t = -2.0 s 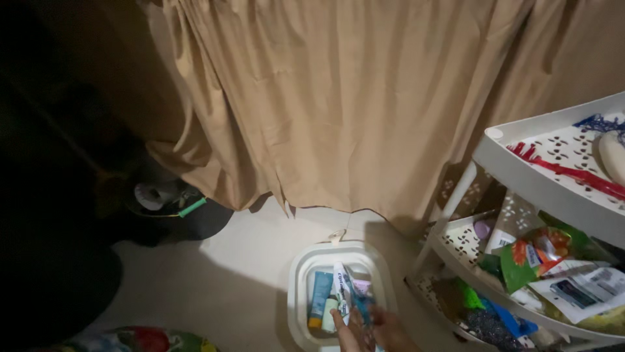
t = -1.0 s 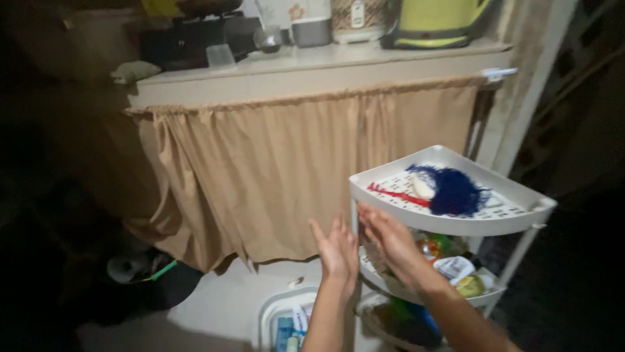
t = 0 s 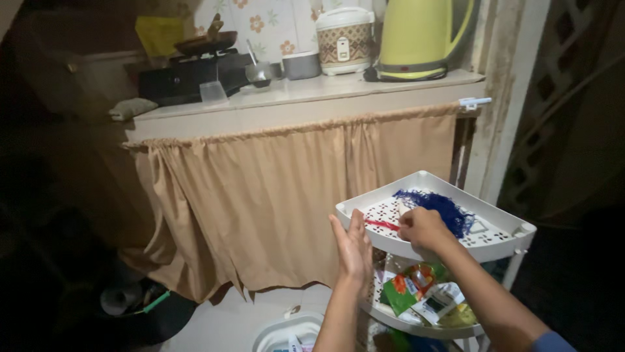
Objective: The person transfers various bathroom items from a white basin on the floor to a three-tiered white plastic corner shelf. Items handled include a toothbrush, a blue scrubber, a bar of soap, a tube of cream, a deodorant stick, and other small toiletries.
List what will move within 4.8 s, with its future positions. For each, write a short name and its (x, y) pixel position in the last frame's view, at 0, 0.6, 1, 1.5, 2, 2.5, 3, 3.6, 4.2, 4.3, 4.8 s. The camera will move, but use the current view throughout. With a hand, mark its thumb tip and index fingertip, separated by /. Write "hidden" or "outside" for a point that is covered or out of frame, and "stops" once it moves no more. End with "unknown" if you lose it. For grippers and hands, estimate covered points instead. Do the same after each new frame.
red toothbrush: (389, 226) (347, 207) (305, 278) outside outside outside stops
dark blue mesh scrubber: (444, 210) (444, 210) (444, 210) (444, 210) (444, 210) (444, 210) (444, 210) (444, 210) (435, 211) (437, 212) (433, 183)
left hand: (331, 219)/(359, 210) (338, 219)/(361, 214) (300, 282)/(304, 270) (297, 348)/(296, 344) outside (302, 279)/(327, 267) (381, 213)/(411, 200) (380, 194)/(407, 196) (400, 180)/(424, 201) (397, 179)/(433, 200) (380, 146)/(414, 142)
right hand: (402, 233)/(402, 224) (360, 227)/(361, 219) (309, 290)/(304, 286) (322, 346)/(317, 339) outside/(340, 348) (368, 262)/(358, 259) (502, 210)/(474, 202) (470, 195)/(453, 194) (450, 186)/(435, 196) (449, 187)/(435, 197) (438, 165)/(436, 160)

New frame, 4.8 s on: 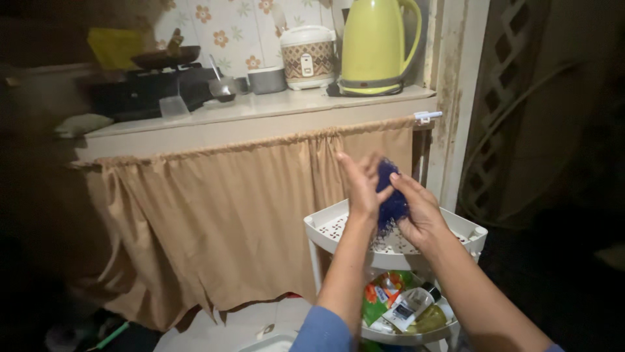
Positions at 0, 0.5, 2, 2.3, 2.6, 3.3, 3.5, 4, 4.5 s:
dark blue mesh scrubber: (390, 196) (327, 230) (288, 325) outside outside outside stops
left hand: (340, 160)/(373, 155) (292, 215)/(329, 202) (258, 330)/(278, 314) outside outside (251, 348)/(265, 333) (242, 289)/(260, 276) (280, 254)/(304, 238) (347, 245)/(367, 232)
right hand: (395, 178)/(394, 173) (339, 211)/(334, 201) (311, 301)/(293, 300) (306, 349)/outside outside (315, 314)/(299, 314) (323, 262)/(303, 260) (381, 239)/(347, 233) (479, 234)/(439, 225)

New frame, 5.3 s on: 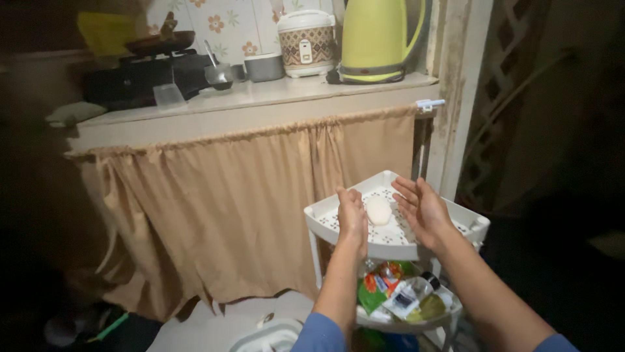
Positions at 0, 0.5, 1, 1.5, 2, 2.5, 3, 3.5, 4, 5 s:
white oval bar of soap: (378, 209) (380, 206) (385, 196) (350, 210) (297, 276) (309, 323) (316, 305) (315, 204) (352, 194) (334, 206)
left hand: (338, 190)/(355, 190) (357, 186)/(376, 195) (351, 187)/(368, 194) (304, 220)/(330, 208) (263, 283)/(285, 266) (273, 338)/(284, 307) (284, 311)/(295, 287) (287, 199)/(299, 190) (321, 188)/(336, 181) (332, 197)/(344, 205)
right hand: (421, 181)/(397, 182) (400, 184)/(389, 193) (398, 189)/(386, 191) (368, 193)/(353, 201) (320, 259)/(310, 253) (341, 307)/(322, 295) (345, 285)/(323, 275) (340, 187)/(325, 184) (377, 180)/(362, 176) (346, 187)/(340, 194)

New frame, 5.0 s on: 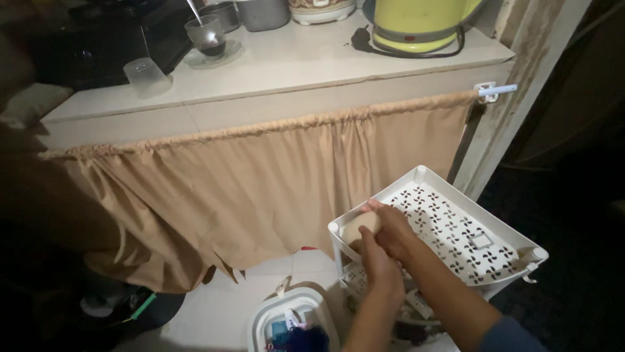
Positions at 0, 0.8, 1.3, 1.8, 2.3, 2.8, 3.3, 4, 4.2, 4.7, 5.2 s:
red toothbrush: hidden hidden hidden (272, 341) (272, 341) (272, 341) (261, 334) (265, 296) (282, 314) outside (366, 337)
left hand: (361, 230)/(371, 228) (325, 238)/(352, 223) (237, 294)/(254, 268) outside outside (271, 346)/(273, 343) (270, 330)/(263, 328) (259, 303)/(245, 288) (265, 331)/(221, 321) outside outside/(364, 327)
right hand: (373, 202)/(366, 210) (373, 196)/(370, 190) (292, 257)/(281, 254) (316, 344)/(310, 340) (324, 350)/(316, 343) (301, 337)/(298, 338) (295, 332)/(295, 334) (281, 302)/(275, 293) (290, 311)/(282, 302) outside (373, 350)/(360, 339)

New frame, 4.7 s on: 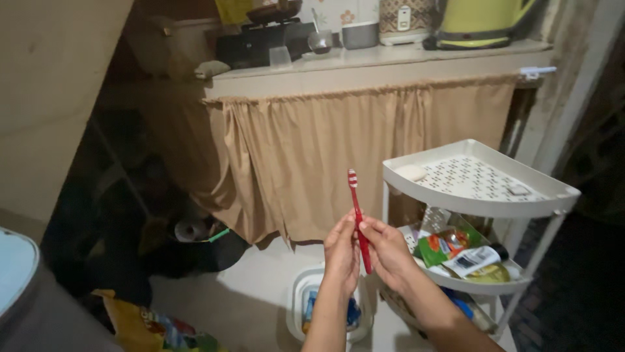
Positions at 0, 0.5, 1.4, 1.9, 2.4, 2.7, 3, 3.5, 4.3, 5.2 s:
red toothbrush: (359, 221) (411, 206) (496, 182) (493, 177) (499, 176) (515, 181) stops
left hand: (349, 218)/(358, 210) (405, 200)/(413, 192) (410, 194)/(425, 193) (397, 214)/(411, 212) (384, 227)/(398, 224) (348, 226)/(367, 222) (301, 234)/(325, 226) (258, 250)/(282, 238) (281, 256)/(302, 247) (325, 296)/(340, 295)
right hand: (364, 225)/(356, 220) (418, 207)/(409, 204) (506, 179)/(505, 178) (506, 183)/(507, 180) (509, 178)/(510, 174) (451, 163)/(453, 165) (382, 198)/(371, 199) (355, 232)/(341, 233) (375, 243)/(360, 245) (360, 290)/(352, 294)

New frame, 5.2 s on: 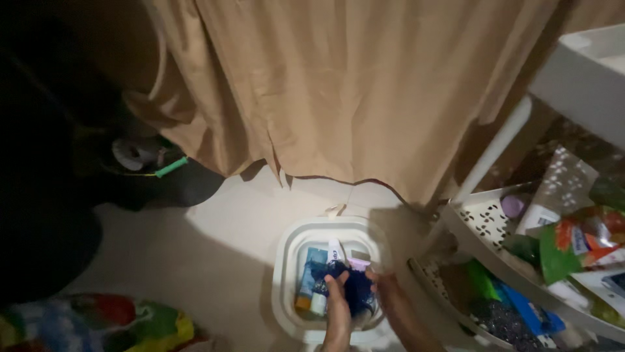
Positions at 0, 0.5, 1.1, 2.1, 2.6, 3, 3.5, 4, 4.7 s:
dark blue mesh scrubber: (355, 288) (349, 290) (355, 286) (388, 258) (481, 271) outside hidden hidden outside
left hand: (327, 276)/(349, 270) (319, 268)/(312, 274) (333, 266)/(355, 275) (342, 225)/(386, 220) (429, 228)/(412, 195) (541, 299)/(546, 255) unknown
right hand: (384, 274)/(369, 273) (390, 274)/(367, 281) (390, 272)/(364, 278) (403, 237)/(384, 228) (512, 218)/(481, 217) (619, 279)/(565, 263) outside outside outside

